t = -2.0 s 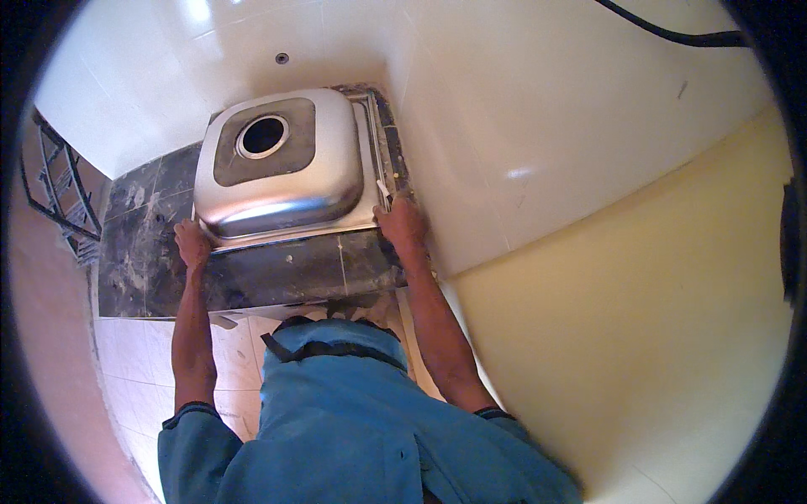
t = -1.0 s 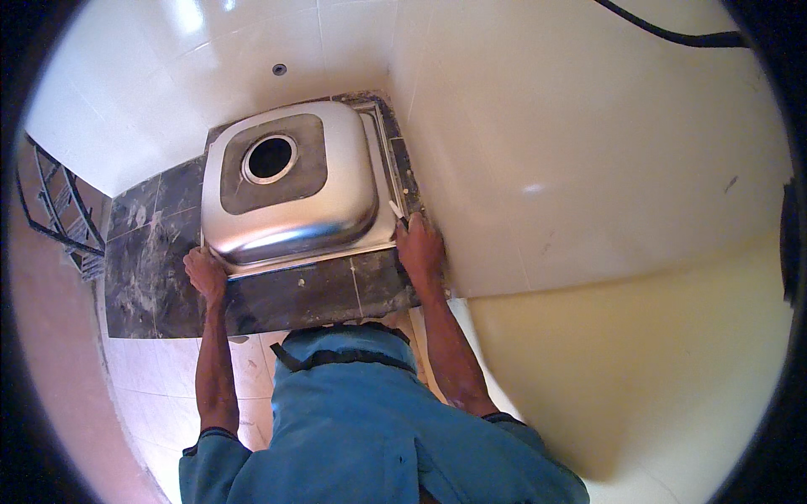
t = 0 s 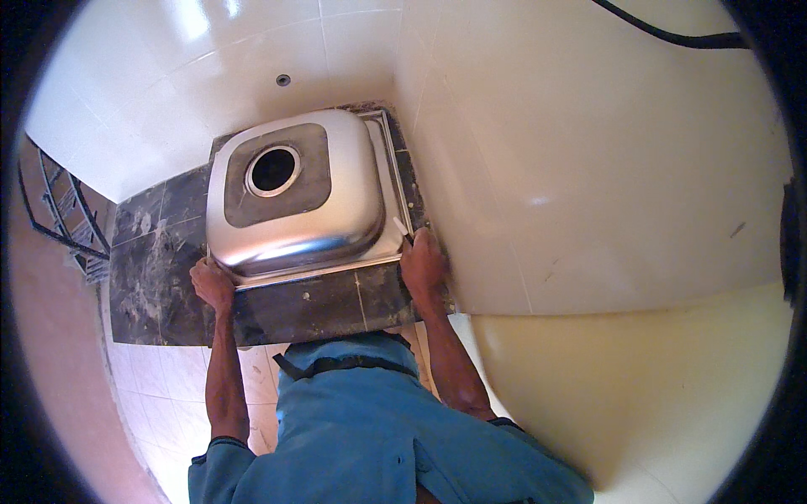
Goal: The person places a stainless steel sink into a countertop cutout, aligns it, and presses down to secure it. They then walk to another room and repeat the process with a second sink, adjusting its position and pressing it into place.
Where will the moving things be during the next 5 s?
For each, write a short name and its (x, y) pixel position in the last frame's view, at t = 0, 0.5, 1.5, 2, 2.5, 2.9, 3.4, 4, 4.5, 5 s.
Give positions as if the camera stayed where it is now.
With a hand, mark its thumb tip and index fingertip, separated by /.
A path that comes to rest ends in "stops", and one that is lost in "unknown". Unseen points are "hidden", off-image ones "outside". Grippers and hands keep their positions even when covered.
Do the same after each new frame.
black marker with white cap: (405, 233) (413, 227) (439, 253) (451, 258) (462, 137) (422, 116) (422, 112) (431, 123) (418, 104) (437, 166)
left hand: (209, 259)/(206, 261) (212, 257)/(208, 259) (213, 276)/(211, 270) (216, 280)/(216, 276) (212, 262)/(205, 249) (214, 232)/(212, 220) stops
right hand: (406, 243)/(418, 241) (411, 237)/(421, 239) (428, 260)/(435, 269) (434, 261)/(439, 268) (438, 131)/(442, 148) (409, 115)/(414, 127) (412, 115)/(418, 126) (419, 129)/(428, 138) (407, 109)/(420, 119) (423, 164)/(428, 179)

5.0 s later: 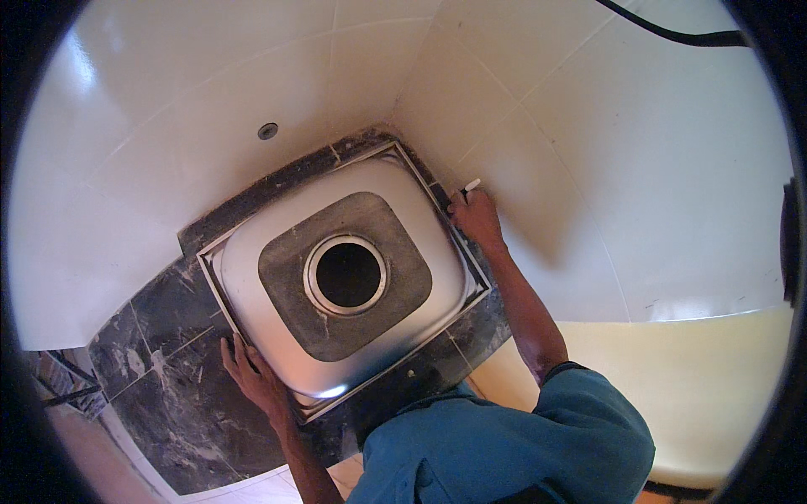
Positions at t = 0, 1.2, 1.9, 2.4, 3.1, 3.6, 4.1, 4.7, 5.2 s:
black marker with white cap: (465, 190) (308, 188) (198, 280) (251, 381) (300, 438) (188, 245) (272, 410) outside outside
left hand: (249, 351)/(235, 337) (268, 374)/(242, 364) (326, 413)/(276, 411) (324, 412)/(276, 410) (325, 413)/(277, 410) (326, 412)/(279, 411) (309, 420)/(270, 416) (433, 465)/(431, 464) outside
right hand: (452, 192)/(455, 204) (289, 216)/(300, 204) (203, 293)/(212, 277) (257, 393)/(264, 375) (306, 444)/(305, 428) (190, 266)/(202, 246) (280, 412)/(281, 399) outside outside

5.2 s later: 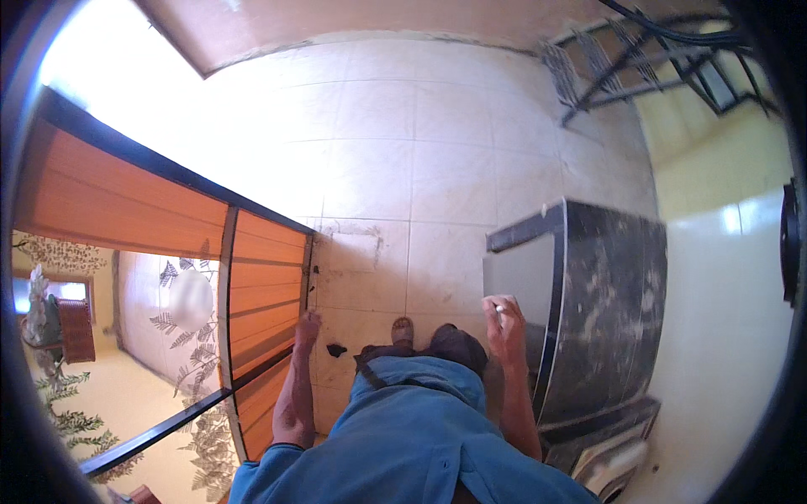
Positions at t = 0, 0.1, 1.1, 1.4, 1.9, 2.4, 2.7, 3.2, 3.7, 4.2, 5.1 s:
black marker with white cap: (499, 309) (501, 261) hidden hidden (214, 36) (234, 40) (197, 49) (147, 77) (121, 102) (101, 125) (70, 189)
left hand: (318, 314)/(322, 316) (310, 289)/(310, 291) (294, 158)/(298, 168) (234, 116)/(238, 123) (217, 114)/(222, 121) (162, 103)/(166, 108) (146, 101)/(150, 102) (140, 117)/(143, 119) (114, 133)/(118, 134) (107, 150)/(110, 151) (41, 183)/(41, 183)
right hand: (491, 305)/(492, 303) (494, 259)/(493, 259) (368, 69)/(384, 75) (339, 65)/(355, 69) (211, 38)/(220, 37) (229, 44)/(238, 41) (195, 52)/(200, 51) (146, 78)/(151, 76) (140, 89)/(143, 87) (100, 127)/(103, 124) (68, 192)/(73, 188)

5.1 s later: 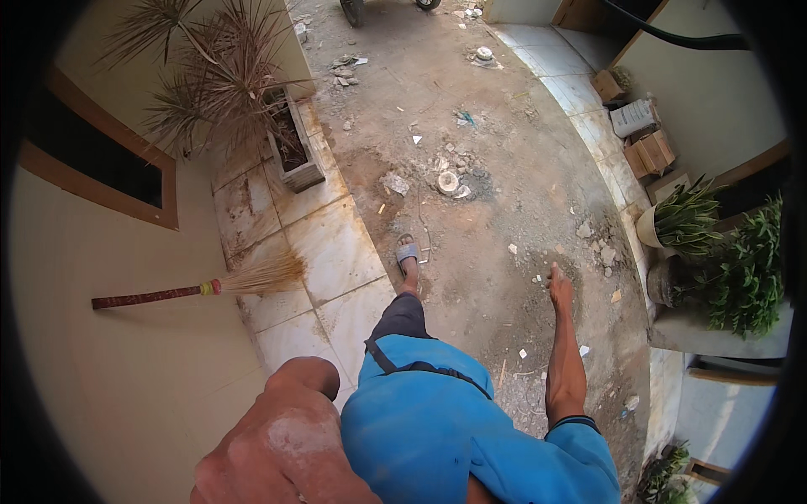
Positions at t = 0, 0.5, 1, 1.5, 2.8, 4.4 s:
black marker with white cap: (552, 275) (497, 127) (450, 48) outside (225, 17) (140, 85)
left hand: outside outside (342, 51)/(335, 51) (336, 80)/(337, 88) (261, 41)/(269, 47) (98, 160)/(100, 162)
right hand: (551, 266)/(547, 282) (486, 229)/(489, 248) (448, 46)/(453, 55) outside/(347, 2) (222, 18)/(229, 18) (139, 88)/(143, 86)

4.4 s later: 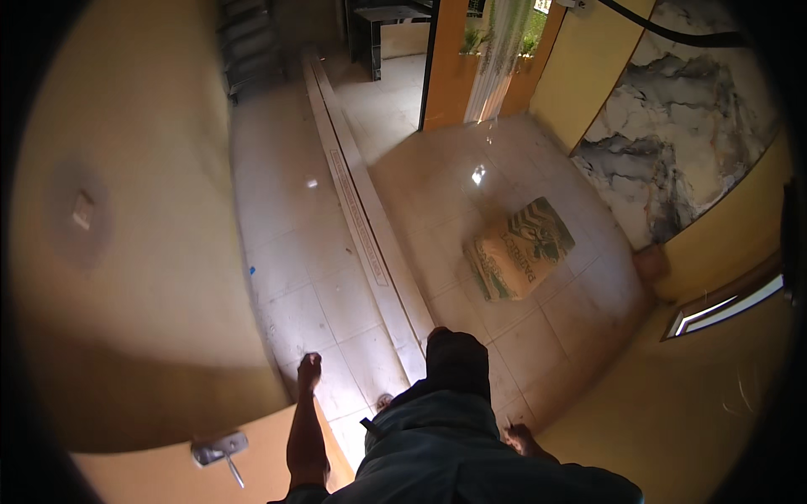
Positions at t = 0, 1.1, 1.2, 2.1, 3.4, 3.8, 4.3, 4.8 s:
black marker with white cap: (511, 426) (459, 138) (454, 132) (400, 56) (475, 25) (470, 16) stops
left hand: (319, 367)/(319, 368) (378, 209)/(377, 214) (362, 171)/(361, 176) (363, 102)/(361, 104) (422, 14)/(422, 17) (432, 14)/(426, 16) stops
right hand: (501, 431)/(504, 436) (456, 136)/(463, 143) (451, 129)/(456, 138) (399, 55)/(403, 60) (471, 23)/(472, 28) (467, 16)/(471, 18) stops

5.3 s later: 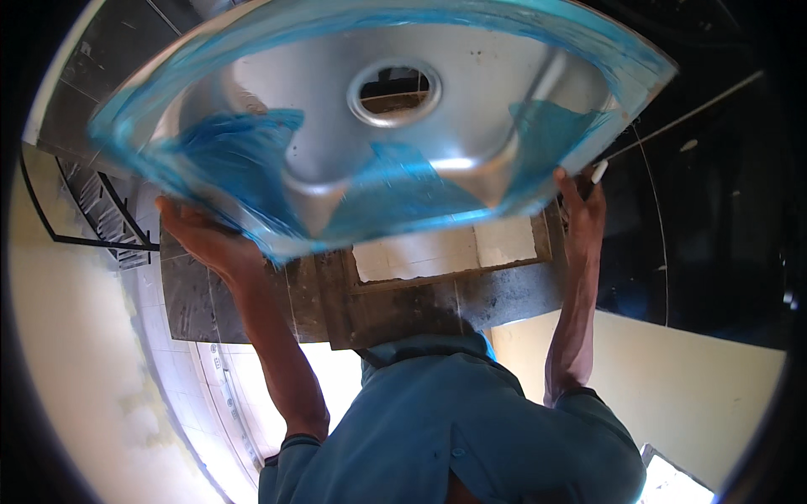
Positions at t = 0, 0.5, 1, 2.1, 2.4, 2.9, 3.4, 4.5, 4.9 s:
black marker with white cap: (595, 178) (574, 172) (598, 192) (547, 171) (534, 174) (526, 206) (522, 216) (425, 212) (421, 217)
stainless steel sink with blue film: (388, 126) (389, 232) (425, 240) (437, 193) (430, 188) (428, 192) (427, 194) (428, 190) (426, 197)
left hand: (165, 201)/(191, 169) (174, 218)/(184, 186) (233, 227)/(268, 199) (334, 199)/(335, 205) (344, 206)/(321, 208) (338, 207)/(308, 197) (334, 204)/(304, 192) (345, 211)/(315, 197) (340, 213)/(311, 199)
right hand: (566, 173)/(572, 161) (558, 189)/(544, 169) (577, 199)/(562, 184) (533, 184)/(541, 189) (522, 183)/(535, 184) (517, 213)/(529, 211) (509, 221)/(527, 214) (431, 232)/(436, 218) (427, 237)/(429, 222)

